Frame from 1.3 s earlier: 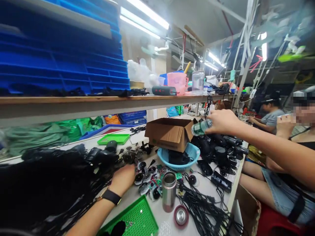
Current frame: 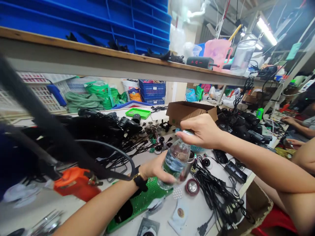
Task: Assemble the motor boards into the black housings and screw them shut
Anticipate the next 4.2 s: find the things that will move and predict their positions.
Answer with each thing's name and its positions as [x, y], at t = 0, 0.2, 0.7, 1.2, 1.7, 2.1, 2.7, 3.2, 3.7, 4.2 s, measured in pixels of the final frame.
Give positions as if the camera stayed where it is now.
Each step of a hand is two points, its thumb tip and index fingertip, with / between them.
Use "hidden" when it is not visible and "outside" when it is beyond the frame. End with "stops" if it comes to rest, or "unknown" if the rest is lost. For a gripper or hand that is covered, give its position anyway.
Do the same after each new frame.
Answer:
clear plastic water bottle with green label: [174, 161] [173, 148] [174, 160] [174, 156] [171, 155] [170, 151] [169, 156] [167, 155] [167, 152] [166, 151]
white bottle cap: [187, 133] [186, 134] [185, 135] [184, 136] [195, 124] [208, 157] [210, 171] [212, 183] [222, 187] [220, 189]
left hand: [180, 186]/[184, 169] [183, 160]/[177, 145] [177, 181]/[183, 166] [177, 178]/[180, 166] [175, 175]/[178, 158] [174, 168]/[172, 150] [164, 168]/[167, 154] [162, 160]/[164, 149] [158, 156]/[162, 146] [158, 154]/[163, 144]
right hand: [173, 134]/[189, 137] [177, 123]/[186, 130] [178, 134]/[192, 139] [179, 137]/[183, 138] [197, 128]/[193, 121] [206, 155]/[202, 152] [186, 168]/[191, 154] [201, 179]/[203, 166] [212, 189]/[213, 176] [211, 190]/[212, 179]

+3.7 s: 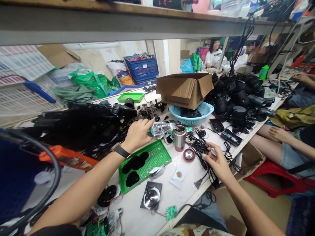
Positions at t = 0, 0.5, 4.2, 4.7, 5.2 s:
white bottle cap: [214, 151] [212, 153] hidden hidden [243, 145]

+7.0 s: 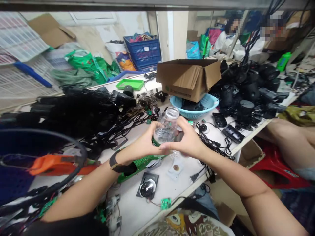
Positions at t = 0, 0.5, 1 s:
clear plastic water bottle with green label: [166, 129] [158, 122] [158, 120]
white bottle cap: [211, 137] [224, 143] [219, 158]
left hand: [171, 150]/[165, 128] [152, 131]/[152, 114] [144, 125]/[149, 112]
right hand: [157, 146]/[164, 121] [216, 139]/[212, 133] [213, 154]/[210, 150]

